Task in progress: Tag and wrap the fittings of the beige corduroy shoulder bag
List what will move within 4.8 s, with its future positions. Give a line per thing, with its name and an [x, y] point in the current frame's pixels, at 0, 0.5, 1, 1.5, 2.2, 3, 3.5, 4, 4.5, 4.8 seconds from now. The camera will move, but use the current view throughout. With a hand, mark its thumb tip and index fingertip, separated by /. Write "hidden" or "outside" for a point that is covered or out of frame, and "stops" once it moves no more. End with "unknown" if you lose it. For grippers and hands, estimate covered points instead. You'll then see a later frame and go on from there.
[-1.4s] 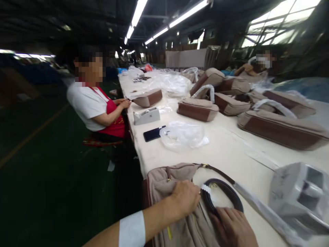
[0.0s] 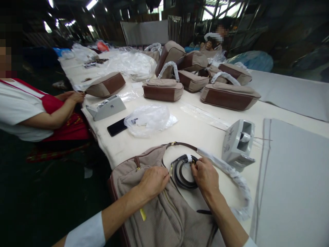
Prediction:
coiled black leather strap: [186, 172] [188, 172] [188, 172] [191, 168] [198, 167] [190, 173] [190, 172] [191, 177] [191, 180] [190, 180]
left hand: [168, 174]/[167, 179] [169, 158]/[173, 152] [180, 189]/[182, 168] [183, 179]/[183, 163] [178, 172]/[182, 160] [180, 168]/[182, 164] [181, 168]/[183, 165] [177, 180]/[181, 166] [184, 185]/[188, 174] [185, 183]/[187, 175]
right hand: [194, 163]/[195, 169] [195, 164]/[196, 169] [197, 164]/[198, 171] [203, 177]/[197, 178] [194, 165]/[198, 166] [191, 172]/[195, 178] [202, 182]/[200, 182] [202, 189]/[196, 185] [199, 192]/[196, 192] [201, 183]/[201, 190]

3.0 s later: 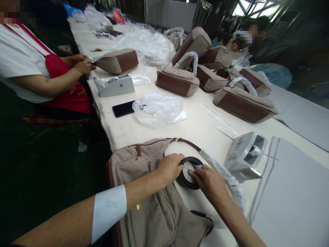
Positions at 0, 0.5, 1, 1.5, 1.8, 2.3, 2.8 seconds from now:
coiled black leather strap: [191, 172] [192, 172] [191, 176] [191, 179] [190, 179] [194, 181] [191, 178]
left hand: [182, 166]/[185, 161] [184, 166]/[186, 163] [177, 177]/[184, 164] [185, 183]/[189, 173] [186, 181]/[188, 174] [183, 191]/[192, 169] [185, 189]/[185, 177]
right hand: [193, 172]/[195, 178] [201, 184]/[199, 184] [200, 191]/[194, 185] [197, 192]/[194, 192] [201, 185]/[199, 191] [200, 186]/[194, 183] [195, 183]/[191, 188]

